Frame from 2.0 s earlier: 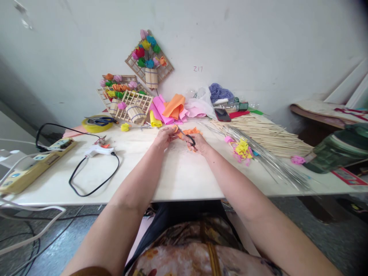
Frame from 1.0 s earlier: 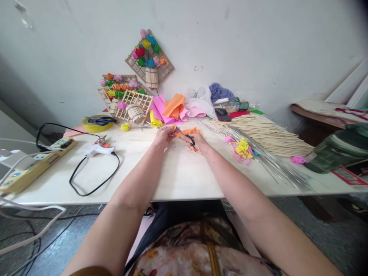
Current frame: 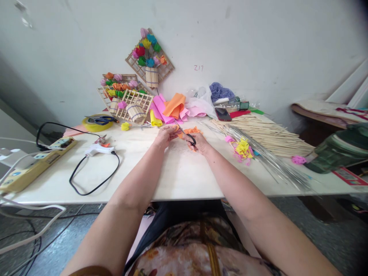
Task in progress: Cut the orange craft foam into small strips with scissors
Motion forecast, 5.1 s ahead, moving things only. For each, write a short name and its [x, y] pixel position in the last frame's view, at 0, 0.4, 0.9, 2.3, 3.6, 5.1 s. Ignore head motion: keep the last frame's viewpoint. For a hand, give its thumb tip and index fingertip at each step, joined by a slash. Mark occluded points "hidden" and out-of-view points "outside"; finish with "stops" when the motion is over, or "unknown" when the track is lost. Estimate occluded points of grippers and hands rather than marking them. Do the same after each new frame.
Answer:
black-handled scissors: [186, 135] [186, 135] [185, 135] [186, 135] [187, 135] [205, 129]
right hand: [181, 135]/[184, 139] [181, 135]/[185, 139] [180, 136]/[182, 139] [181, 135]/[182, 139] [181, 135]/[182, 139] [197, 130]/[198, 126]

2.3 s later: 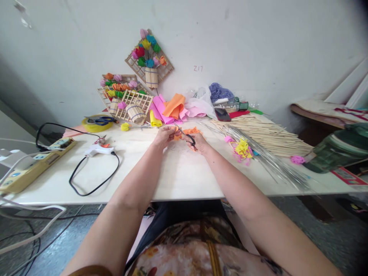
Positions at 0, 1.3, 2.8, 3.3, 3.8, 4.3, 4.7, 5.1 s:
black-handled scissors: [186, 135] [186, 135] [204, 130] [206, 127] [202, 127] [197, 127] stops
small orange craft foam piece: [177, 132] hidden hidden [159, 137] stops
right hand: [181, 135]/[182, 139] [181, 135]/[182, 139] [196, 131]/[198, 126] [200, 128]/[201, 123] [197, 131]/[199, 127] [193, 134]/[194, 132] [190, 135]/[191, 129] [192, 132]/[192, 126]

